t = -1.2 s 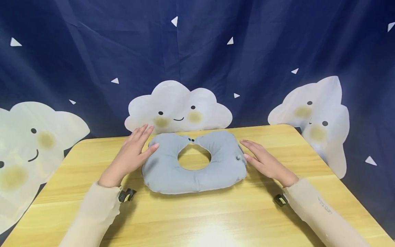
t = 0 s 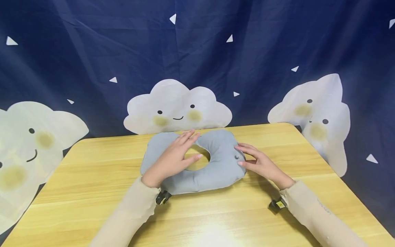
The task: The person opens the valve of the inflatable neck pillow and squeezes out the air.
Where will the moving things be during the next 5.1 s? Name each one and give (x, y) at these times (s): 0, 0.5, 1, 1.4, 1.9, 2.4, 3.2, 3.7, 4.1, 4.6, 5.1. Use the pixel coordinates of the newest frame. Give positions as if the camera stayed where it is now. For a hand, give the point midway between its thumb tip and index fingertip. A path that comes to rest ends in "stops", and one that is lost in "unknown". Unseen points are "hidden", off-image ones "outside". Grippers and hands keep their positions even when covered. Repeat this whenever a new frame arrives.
gray inflatable neck pillow: (194, 177) (193, 179) (189, 175) (188, 175) (187, 175) stops
left hand: (199, 144) (218, 150) (230, 155) (230, 156) (231, 158) (231, 159) (231, 159) (229, 158) stops

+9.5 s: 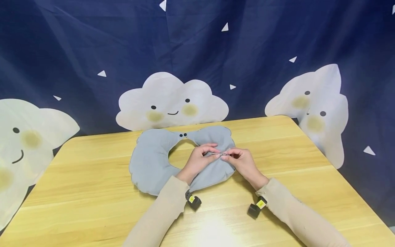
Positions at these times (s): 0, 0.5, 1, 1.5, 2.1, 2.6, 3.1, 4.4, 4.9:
gray inflatable neck pillow: (180, 174) (180, 174) (180, 174) (185, 175) (187, 175) stops
left hand: (219, 154) (219, 156) (219, 156) (204, 147) (148, 143) (155, 149) (157, 150) unknown

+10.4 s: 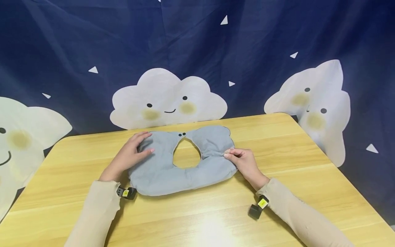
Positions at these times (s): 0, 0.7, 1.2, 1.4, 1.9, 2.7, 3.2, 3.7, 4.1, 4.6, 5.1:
left hand: (150, 142) (147, 139) (152, 145) (154, 145) (158, 146) (161, 148) (162, 150) (162, 150) (161, 150) (149, 137) (175, 149)

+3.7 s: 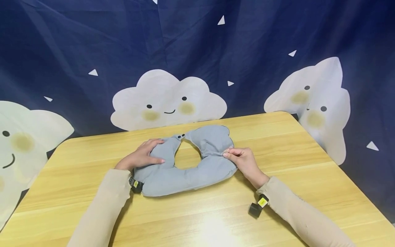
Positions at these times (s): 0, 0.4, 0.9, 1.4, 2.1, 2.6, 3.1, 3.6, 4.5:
left hand: (162, 151) (161, 151) (149, 138) (175, 149) (180, 156) (183, 158) (182, 161) (194, 180) (196, 180)

